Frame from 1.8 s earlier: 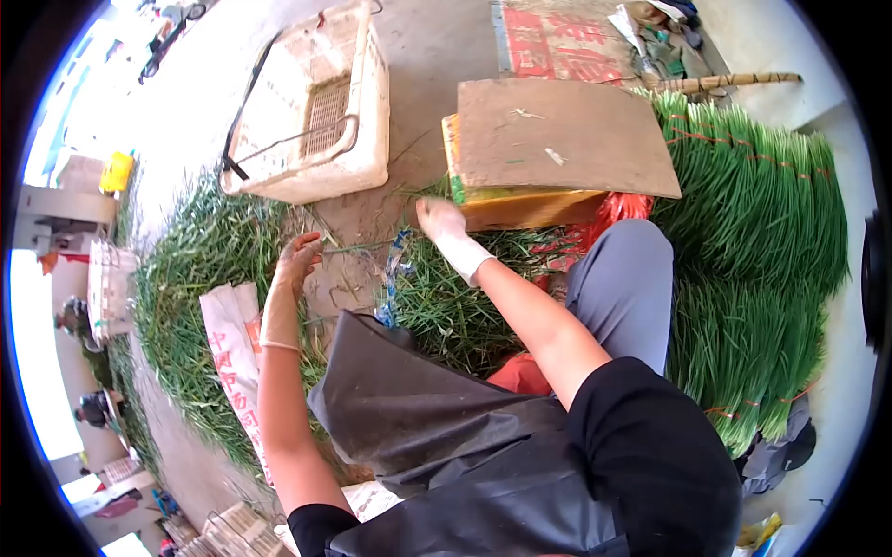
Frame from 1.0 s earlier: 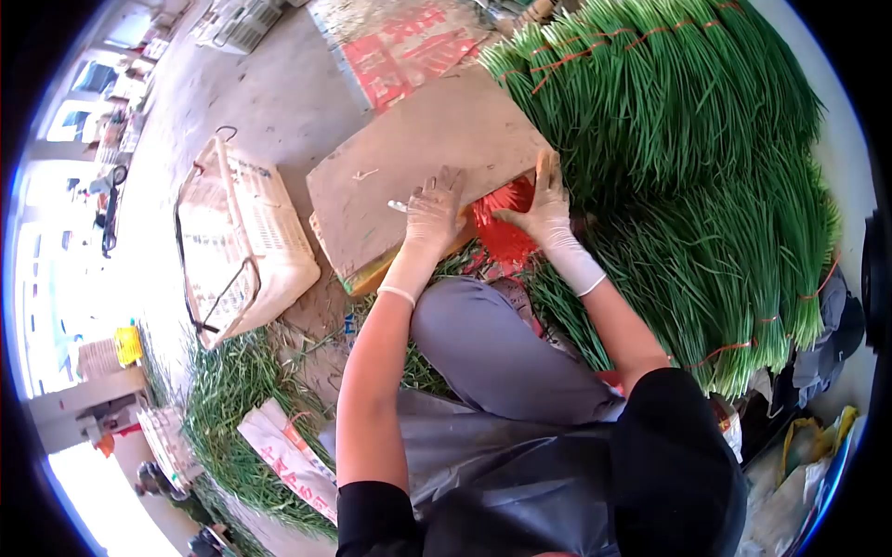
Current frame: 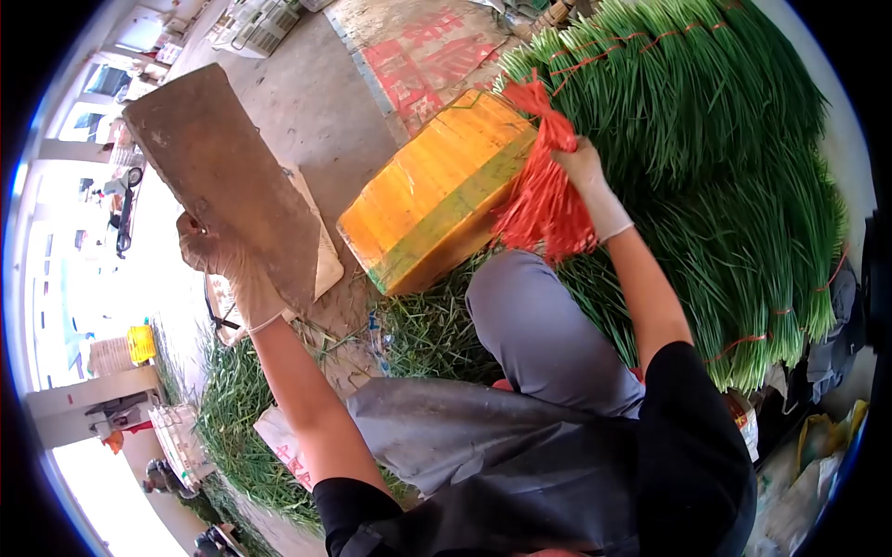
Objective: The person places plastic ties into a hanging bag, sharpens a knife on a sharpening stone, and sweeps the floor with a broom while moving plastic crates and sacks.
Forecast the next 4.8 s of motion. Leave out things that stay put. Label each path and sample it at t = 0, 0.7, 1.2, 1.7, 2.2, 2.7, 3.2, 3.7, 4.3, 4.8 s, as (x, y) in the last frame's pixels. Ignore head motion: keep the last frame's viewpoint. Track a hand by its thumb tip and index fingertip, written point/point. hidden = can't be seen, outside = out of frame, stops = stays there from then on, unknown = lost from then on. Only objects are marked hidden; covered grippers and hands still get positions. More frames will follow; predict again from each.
brown rectangular board: (230, 181) (242, 279) (385, 190) (409, 199) (388, 126) (364, 74) stops
yellow taped box: (435, 192) (366, 225) outside stops
bundle of red plastic ties: (548, 174) (417, 159) (559, 120) (502, 120) (516, 111) (486, 111) (117, 124) hidden (80, 89) outside
left hand: (201, 198)/(202, 214) (207, 301)/(210, 312) (416, 191)/(413, 190) (350, 269)/(344, 266) (334, 167)/(321, 173) (316, 246)/(320, 239) unknown
right hand: (553, 153)/(568, 139) (406, 146)/(410, 124) (554, 92)/(556, 82) (479, 101)/(489, 93) (485, 81)/(500, 75) (467, 69)/(478, 54) unknown

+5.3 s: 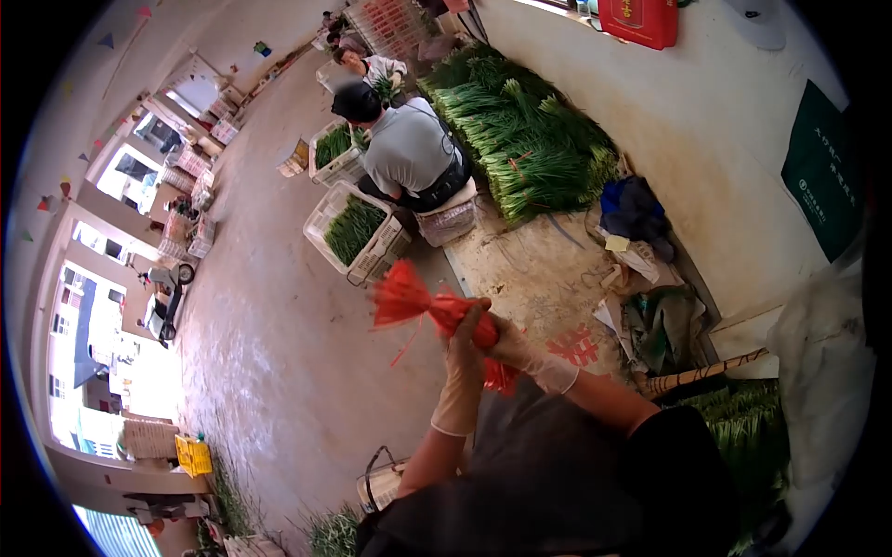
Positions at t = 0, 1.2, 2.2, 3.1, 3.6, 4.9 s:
bundle of red plastic ties: (449, 317) (827, 270) hidden (808, 244) stops
green tote bag: (822, 170) (829, 174) (821, 123) hidden (838, 155) (839, 171)
right hand: (470, 346)/(468, 313) (817, 264)/(820, 268) unknown

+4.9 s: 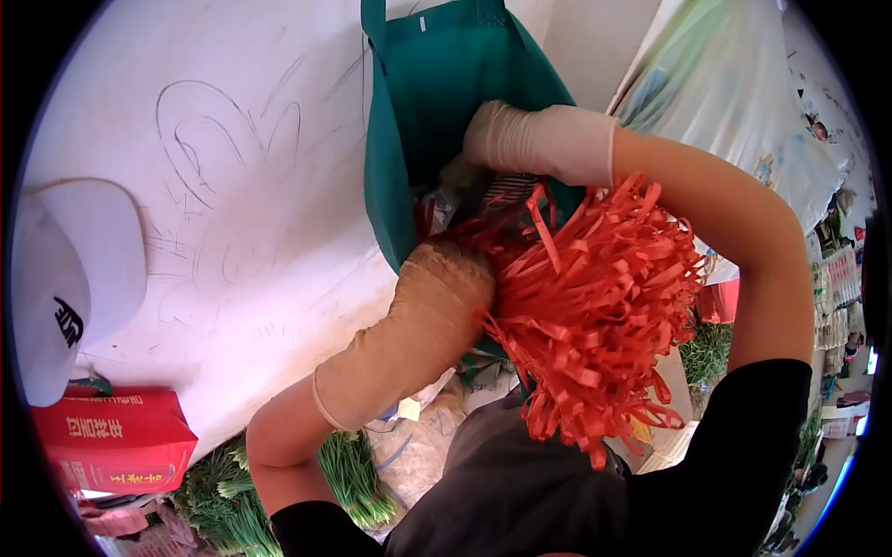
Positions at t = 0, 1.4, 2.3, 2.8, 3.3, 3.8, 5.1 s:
bundle of red plastic ties: (585, 306) (610, 228) stops
green tote bag: (453, 125) (453, 197) (530, 191) (539, 177) (466, 182) (439, 127) (439, 127)
knife with wooden handle: hidden (277, 376) (472, 278) (477, 287) (529, 297) (423, 335) (708, 453)
gray sharpening stone: hidden hidden hidden hidden (499, 118) (787, 340) (687, 471)
left hand: (464, 288)/(467, 277) (330, 375)/(338, 364) (496, 267)/(502, 250) (508, 271)/(517, 260) (492, 261)/(507, 246) (449, 344)/(449, 341) (702, 468)/(698, 463)
right hand: (514, 168)/(503, 162) (456, 182)/(444, 162) (485, 187)/(481, 171) (482, 182)/(476, 165) (463, 104)/(463, 79) (796, 378)/(792, 328) (678, 479)/(672, 469)

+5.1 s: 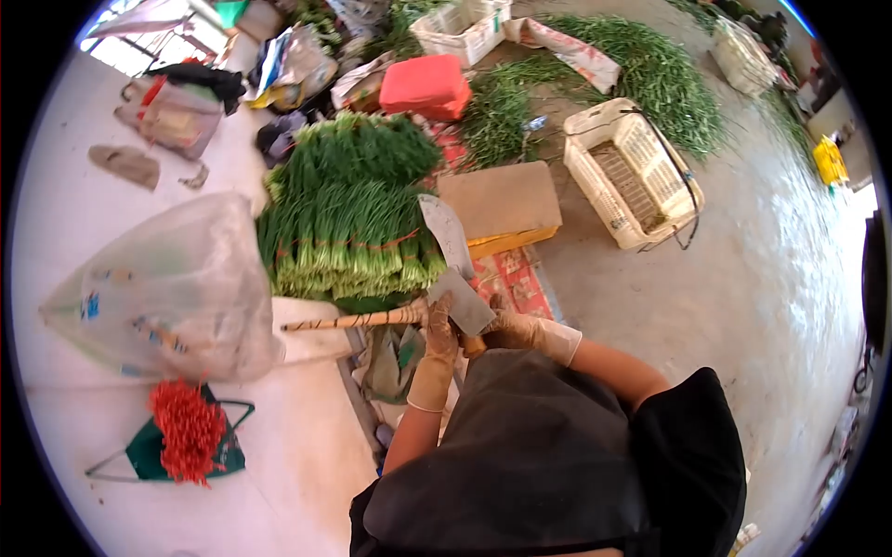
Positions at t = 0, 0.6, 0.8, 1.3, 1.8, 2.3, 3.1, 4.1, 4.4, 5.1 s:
knife with wooden handle: (453, 258) (510, 119) (514, 105) (445, 96) (458, 92) (458, 97) (450, 115) (461, 100) (476, 85) (468, 113)
gray sharpening stone: (461, 302) (446, 179) (464, 151) (474, 124) (484, 125) (480, 125) (471, 124) (485, 123) (489, 119) (488, 115)
left hand: (446, 293)/(457, 281) (427, 168)/(450, 169) (449, 143)/(474, 142) (455, 118)/(470, 110) (469, 118)/(484, 114) (462, 116)/(481, 113) (469, 116)/(485, 115) (466, 115)/(485, 113) (467, 104)/(490, 104) (470, 107)/(488, 105)
right hand: (476, 312)/(461, 316) (514, 143)/(512, 151) (516, 135)/(521, 132) (484, 119)/(474, 102) (499, 112)/(488, 99) (500, 118)/(488, 102) (500, 123)/(491, 112) (506, 120)/(497, 112) (511, 111)/(505, 100) (517, 126)/(506, 117)

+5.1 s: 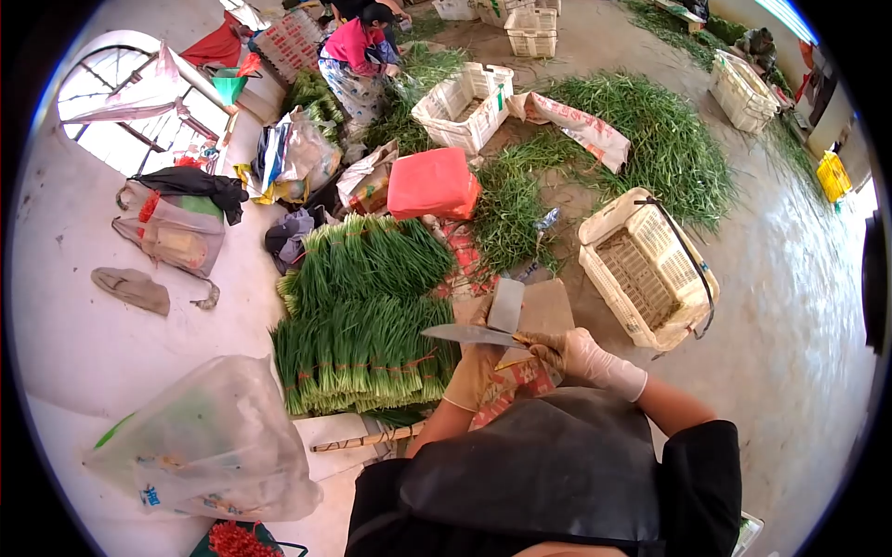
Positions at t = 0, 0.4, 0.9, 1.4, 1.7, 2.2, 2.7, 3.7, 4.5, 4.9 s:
knife with wooden handle: (484, 336) (490, 299) (489, 322) (489, 321) (501, 300) (495, 300) (493, 298) (479, 322) (487, 298) (472, 334)
left hand: (485, 298)/(504, 292) (476, 301)/(496, 294) (493, 301)/(510, 297) (490, 304)/(507, 299) (485, 308)/(500, 303) (481, 306)/(501, 300) (475, 306)/(489, 301) (505, 322)/(513, 310) (473, 305)/(494, 299) (478, 307)/(497, 302)
right hand: (535, 354)/(524, 336) (536, 327)/(528, 305) (540, 335)/(531, 312) (539, 334)/(533, 315) (540, 338)/(531, 316) (538, 336)/(531, 318) (532, 336)/(522, 313) (525, 348)/(513, 323) (529, 326)/(523, 305) (524, 356)/(513, 333)

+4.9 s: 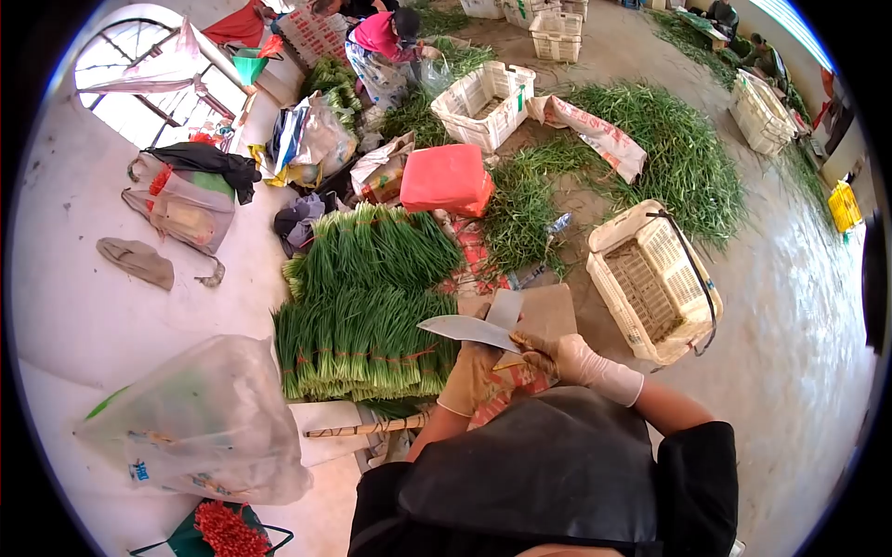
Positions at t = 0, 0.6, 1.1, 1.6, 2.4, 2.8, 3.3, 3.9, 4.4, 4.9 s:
knife with wooden handle: (479, 331) (495, 296) (495, 295) (489, 299) (499, 283) (480, 329) (486, 327) (501, 325) (511, 320) (502, 313)
gray sharpening stone: (503, 313) (499, 317) (504, 320) (512, 326) (515, 323) (514, 312) (511, 312) (521, 302) (528, 300) (537, 303)
left hand: (486, 305)/(505, 301) (478, 306)/(495, 300) (490, 303)/(508, 299) (496, 309)/(510, 304) (489, 305)/(516, 306) (496, 304)/(517, 300) (492, 304)/(511, 298) (499, 291)/(529, 293) (516, 296)/(533, 293) (527, 311)/(537, 304)
right hand: (530, 357)/(520, 333) (535, 328)/(531, 305) (529, 330)/(522, 307) (530, 331)/(525, 306) (537, 320)/(533, 297) (528, 358)/(517, 327) (529, 349)/(518, 323) (548, 346)/(536, 320) stops

